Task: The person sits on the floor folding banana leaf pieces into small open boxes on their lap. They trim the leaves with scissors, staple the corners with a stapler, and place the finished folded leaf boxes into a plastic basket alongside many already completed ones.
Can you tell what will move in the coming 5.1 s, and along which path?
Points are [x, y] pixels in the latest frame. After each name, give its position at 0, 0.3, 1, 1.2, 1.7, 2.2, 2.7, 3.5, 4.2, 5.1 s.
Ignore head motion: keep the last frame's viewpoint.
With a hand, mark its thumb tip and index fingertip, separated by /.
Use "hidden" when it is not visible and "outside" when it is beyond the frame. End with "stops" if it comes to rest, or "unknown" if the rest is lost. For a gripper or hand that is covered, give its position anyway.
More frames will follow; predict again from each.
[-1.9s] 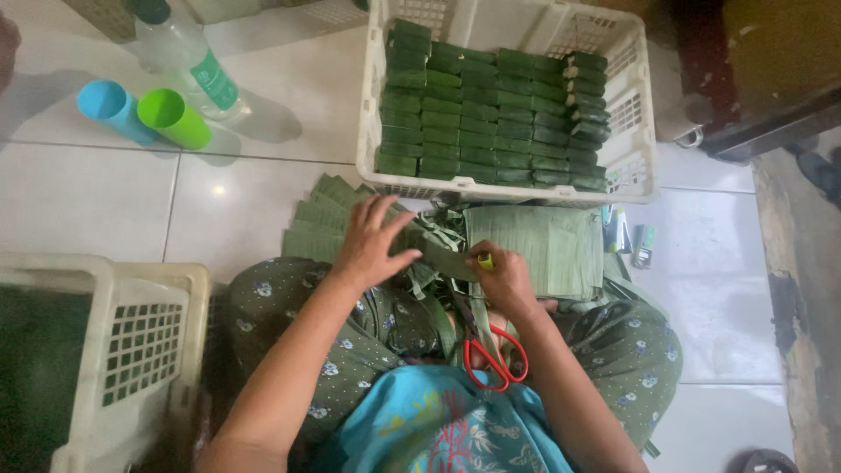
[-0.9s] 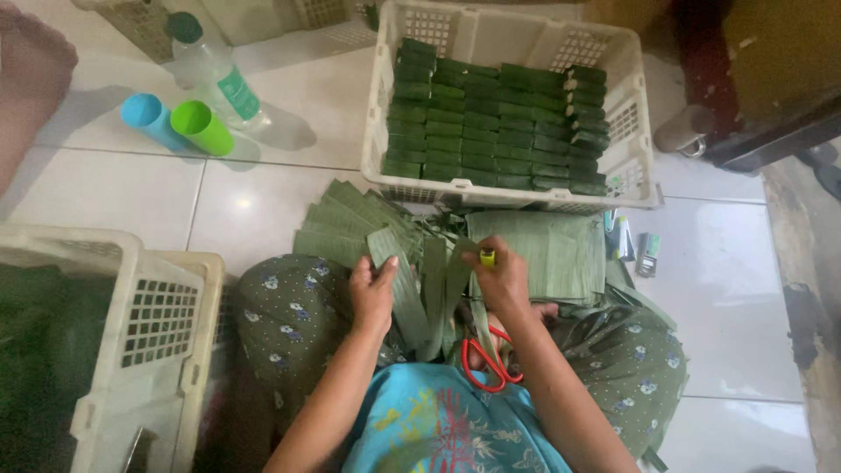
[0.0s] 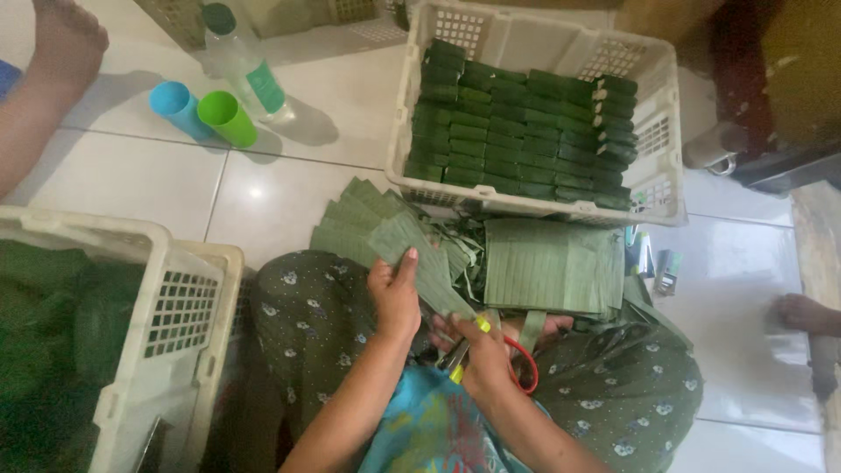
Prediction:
yellow-green stapler: [470, 346] [496, 310] [478, 308] [530, 285] [479, 289] [449, 114] [520, 175] [504, 301] [465, 333] [543, 344]
dark green banana leaf strip: [440, 292] [446, 309] [443, 287] [494, 262] [457, 303] [480, 229] [505, 151] [487, 311] [447, 310] [528, 312]
narrow banana leaf strip: [410, 260] [427, 255] [427, 272] [385, 299] [386, 263] stops
pale banana leaf strip: hidden hidden hidden [441, 306] [437, 262] [463, 269] [455, 250] [454, 329] [442, 273] [442, 273]
left hand: [414, 250]/[413, 243] [435, 263]/[436, 257] [430, 258]/[428, 270] [367, 233]/[361, 228] [446, 255]/[466, 251] [457, 238]/[473, 233] [440, 219]/[459, 213] [384, 302]/[455, 274] [445, 315]/[443, 289] [479, 255]/[473, 251]
right hand: [457, 320]/[460, 316] [469, 307]/[483, 282] [448, 302]/[458, 300] [499, 280]/[509, 280] [475, 301]/[463, 274] [440, 111]/[443, 84] [497, 145]/[507, 137] [471, 295]/[473, 276] [442, 331]/[461, 294] [542, 306]/[545, 302]

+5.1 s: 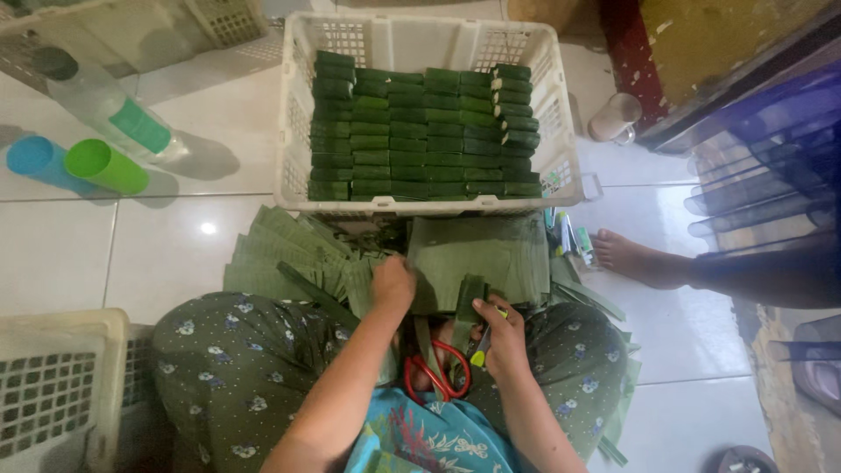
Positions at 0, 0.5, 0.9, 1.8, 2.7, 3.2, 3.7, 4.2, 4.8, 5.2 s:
yellow-green stapler: [486, 339] [454, 331] [399, 324] [425, 341] [461, 329] [443, 342] [423, 343] [417, 343] [446, 332] [464, 290]
dark green banana leaf strip: [468, 310] [429, 301] [351, 315] [388, 320] [401, 374] [400, 412] [393, 380] [400, 379] [407, 361] [397, 332]
wide pale banana leaf sheet: [476, 263] [378, 301] [368, 284] [381, 313] [397, 376] [395, 415] [387, 383] [393, 381] [402, 362] [391, 334]
left hand: [411, 262]/[406, 258] [380, 307]/[389, 291] [342, 302]/[348, 277] [389, 325]/[389, 301] [404, 374]/[398, 334] [410, 394]/[391, 347] [398, 364]/[371, 319] [408, 358]/[396, 306] [424, 345]/[410, 300] [399, 332]/[385, 296]
right hand: [479, 302]/[484, 296] [430, 304]/[444, 288] [366, 320]/[369, 315] [396, 336]/[402, 312] [438, 331]/[431, 315] [429, 362]/[416, 357] [401, 345]/[401, 325] [406, 340]/[392, 313] [450, 305]/[436, 315] [429, 275]/[424, 286]

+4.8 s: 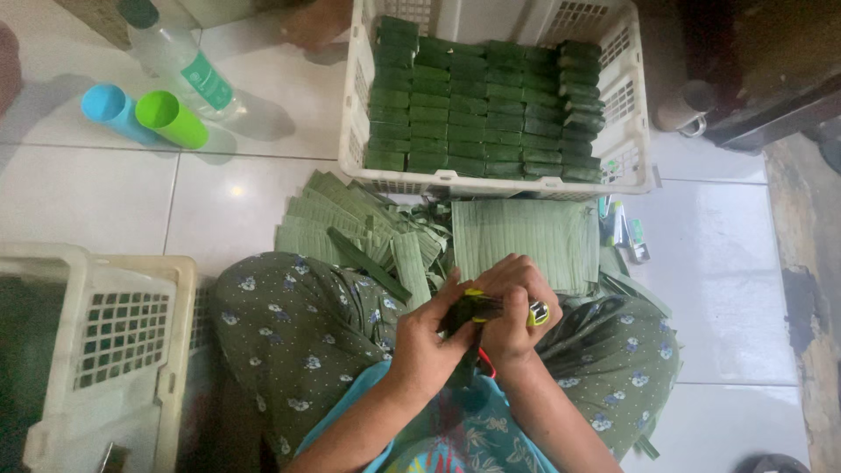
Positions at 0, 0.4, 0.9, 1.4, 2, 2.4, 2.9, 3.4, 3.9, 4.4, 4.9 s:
yellow-green stapler: [506, 310] [520, 271] [486, 279] [489, 293] [463, 319] [473, 360] [517, 367] [503, 296] [489, 343] [496, 353] [500, 353]
red-handled scissors: [485, 359] [485, 359] [485, 359] [485, 359] [485, 359] [485, 359] [485, 359] [485, 359] [470, 341] [466, 359] [485, 350]
dark green banana leaf strip: [460, 335] [447, 307] [440, 313] [450, 351] [441, 337] [444, 346] [468, 356] [470, 336] [410, 316] [403, 340] [420, 328]
wide pale banana leaf sheet: [460, 335] [447, 307] [440, 313] [450, 351] [441, 337] [444, 346] [468, 356] [470, 336] [410, 316] [403, 340] [420, 328]
left hand: [473, 321]/[462, 277] [447, 307]/[437, 270] [446, 328]/[448, 304] [429, 312]/[452, 310] [408, 290]/[439, 297] [438, 311]/[446, 304] [460, 320]/[473, 314] [451, 294]/[473, 293] [392, 299]/[414, 295] [417, 307]/[425, 315] [415, 310]/[428, 295]
right hand: [515, 283]/[494, 293] [486, 253]/[478, 264] [456, 296]/[458, 277] [472, 318]/[462, 312] [442, 318]/[430, 293] [454, 353]/[444, 327] [548, 405]/[506, 353] [483, 274]/[480, 288] [485, 355]/[496, 336] [466, 384]/[478, 326] [475, 361]/[475, 347]

